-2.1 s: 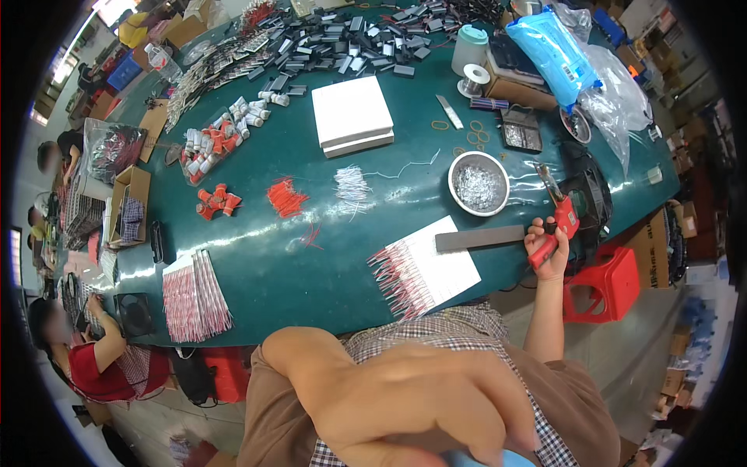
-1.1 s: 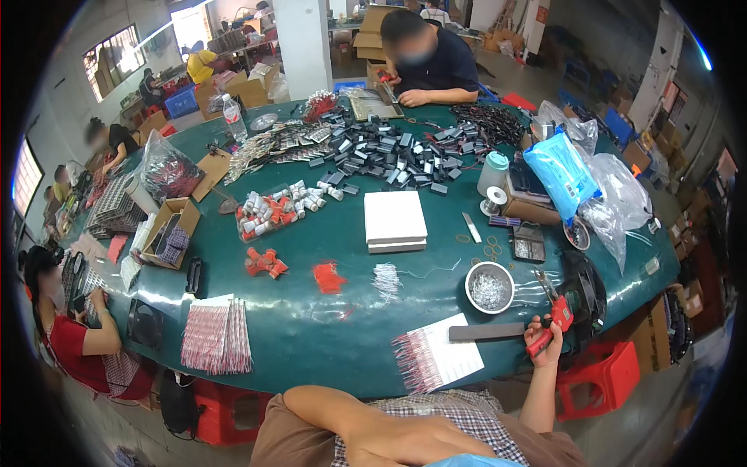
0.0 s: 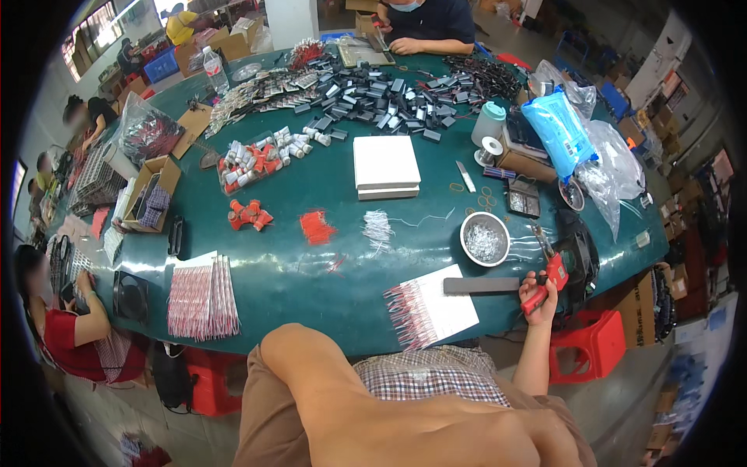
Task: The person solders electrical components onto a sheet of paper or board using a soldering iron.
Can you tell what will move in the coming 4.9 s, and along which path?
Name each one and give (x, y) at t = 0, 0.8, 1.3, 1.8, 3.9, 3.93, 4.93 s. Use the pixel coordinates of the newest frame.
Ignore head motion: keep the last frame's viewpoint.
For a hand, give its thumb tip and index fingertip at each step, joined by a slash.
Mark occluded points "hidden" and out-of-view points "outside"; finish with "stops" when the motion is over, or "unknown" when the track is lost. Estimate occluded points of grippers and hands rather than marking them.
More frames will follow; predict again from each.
red soldering gun: (554, 273) (562, 259) (556, 263) (551, 267) (554, 259) (545, 259) (500, 263)
right hand: (548, 280)/(543, 272) (555, 275)/(549, 266) (551, 269)/(545, 260) (543, 275)/(538, 268) (518, 285)/(537, 258) (512, 285)/(529, 262) (492, 283)/(502, 264)

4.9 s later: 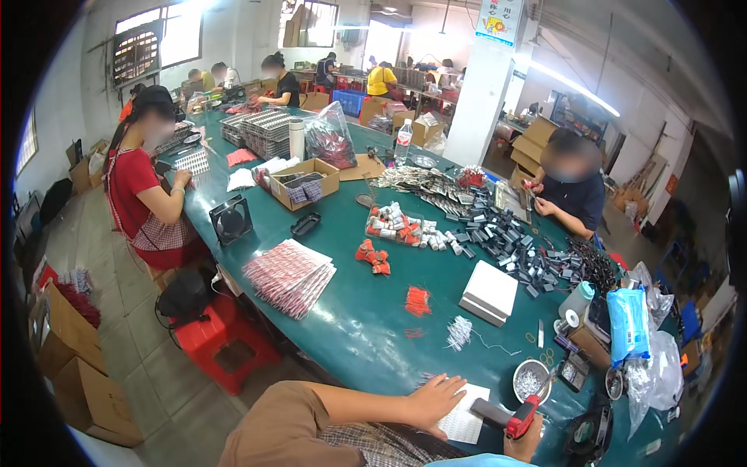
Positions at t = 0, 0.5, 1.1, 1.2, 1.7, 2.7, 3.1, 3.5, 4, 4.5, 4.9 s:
red soldering gun: (524, 414) (520, 415) (532, 433) (534, 435) (506, 448) (502, 440) (504, 431) (504, 434) (504, 435) (494, 436) (492, 433)
white LED sheet with wires: (456, 409) (441, 401) (432, 408) (434, 404) (438, 398) stops
small bunch of short white wires: hidden hidden hidden hidden hidden (453, 351) (450, 348) (442, 349) (448, 366) stops
left hand: (441, 438)/(462, 390) (424, 431)/(446, 384) (407, 436)/(424, 390) (404, 431)/(420, 386) (411, 340)/(416, 326) (445, 349)/(447, 340) (446, 343)/(447, 336) (437, 352)/(435, 349) (443, 367)/(440, 367) stops
right hand: (506, 430)/(526, 416) (499, 434)/(520, 416) (492, 449)/(519, 432) (494, 453)/(513, 437) (473, 465)/(480, 450) (464, 454)/(462, 459) (465, 457)/(480, 434) (469, 456)/(475, 443) (464, 455)/(479, 441) (458, 452)/(469, 443) (456, 450)/(466, 442)

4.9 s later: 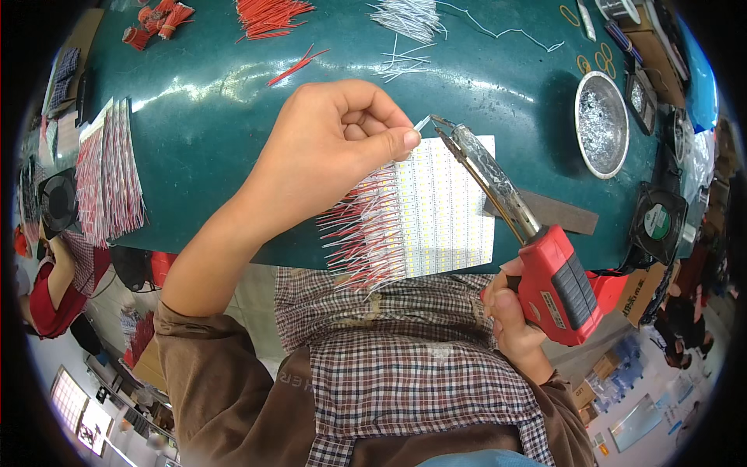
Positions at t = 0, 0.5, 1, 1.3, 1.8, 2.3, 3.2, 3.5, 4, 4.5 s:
red soldering gun: (544, 250) (541, 247) (539, 245) (539, 245) (536, 276) (524, 276) (528, 279) stops
small bunch of short white wires: (420, 125) (419, 122) (418, 123) (417, 126) (410, 162) (410, 167) stops
left hand: (414, 139)/(404, 136) (409, 138)/(399, 132) (400, 138)/(395, 127) (398, 139)/(397, 124) (379, 177)/(402, 166) (377, 181)/(401, 167) (378, 183)/(403, 166) stops

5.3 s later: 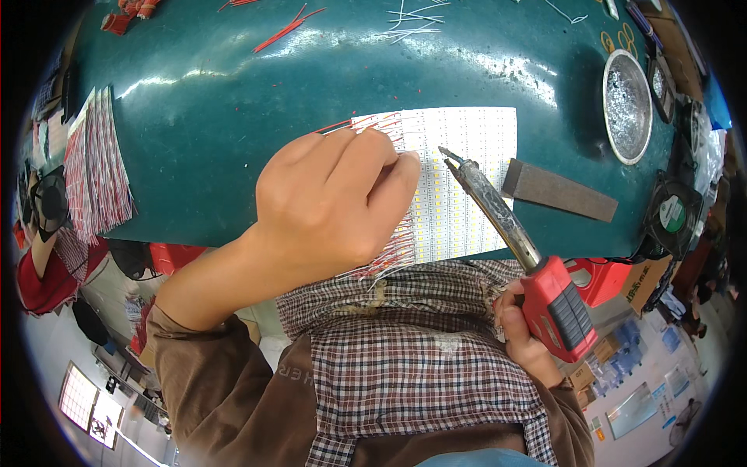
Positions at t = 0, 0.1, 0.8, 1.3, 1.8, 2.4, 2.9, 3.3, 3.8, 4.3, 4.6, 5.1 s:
left hand: (379, 179)/(409, 150) (380, 180)/(412, 151) (386, 175)/(414, 151) (383, 185)/(415, 157) (383, 184)/(412, 155) (372, 183)/(395, 159) (383, 183)/(413, 162) stops

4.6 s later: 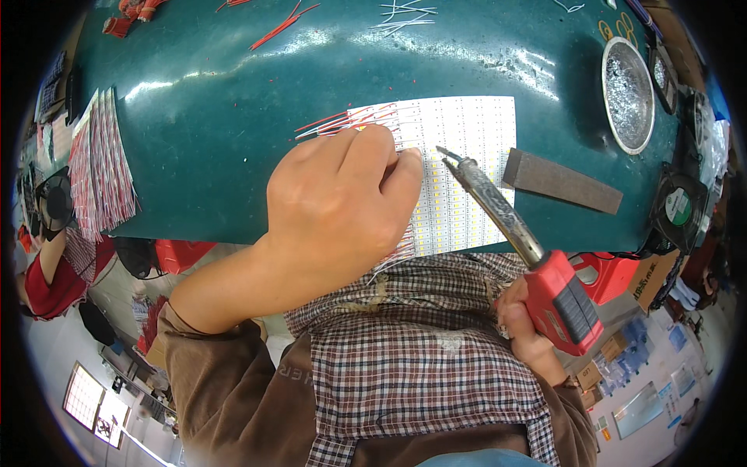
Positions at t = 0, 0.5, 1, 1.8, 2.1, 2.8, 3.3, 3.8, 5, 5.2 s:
red soldering gun: (549, 272) (552, 272) (545, 280) (544, 277) (546, 280) (536, 280) (557, 278) (568, 276) (536, 286) (532, 281)
small bunch of short white wires: (420, 151) (401, 148) (422, 164) (421, 162) (421, 163) (420, 165) hidden hidden hidden hidden
small bunch of short white wires: hidden hidden hidden hidden hidden hidden (403, 22) (401, 26) (422, 179) (421, 176)
left hand: (389, 170)/(414, 149) (365, 172)/(388, 149) (384, 191)/(417, 164) (386, 181)/(414, 163) (389, 181)/(413, 162) (391, 182)/(414, 165) (388, 180)/(411, 165) (401, 29)/(379, 13) (380, 200)/(414, 178) (381, 197)/(410, 179)
right hand: (493, 309)/(498, 296) (500, 307)/(500, 289) (492, 316)/(496, 303) (491, 314)/(498, 301) (496, 315)/(498, 301) (489, 317)/(497, 307) (502, 313)/(503, 308) (522, 304)/(519, 305) (490, 318)/(496, 308) (486, 318)/(494, 307)

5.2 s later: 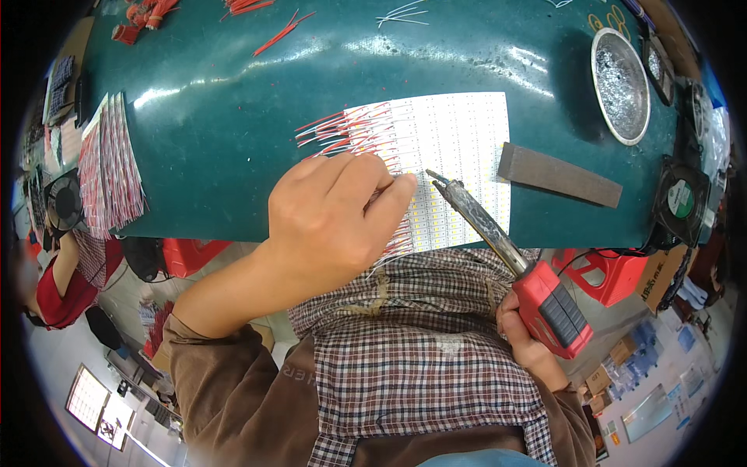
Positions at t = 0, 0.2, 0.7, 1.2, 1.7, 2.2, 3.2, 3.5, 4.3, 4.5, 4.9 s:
red soldering gun: (535, 280) (532, 279) (543, 281) (540, 282) (535, 279) (551, 281) (536, 287) (533, 285) (544, 287) (540, 288) (535, 286)
small bunch of short white wires: (418, 174) (417, 174) (415, 175) (418, 177) (417, 178) (416, 178) (422, 188) stops
left hand: (380, 196)/(407, 177) (381, 193)/(407, 177) (383, 193)/(408, 177) (386, 194)/(408, 179) (386, 194)/(408, 179) (381, 197)/(406, 178) (389, 206)/(413, 191) stops

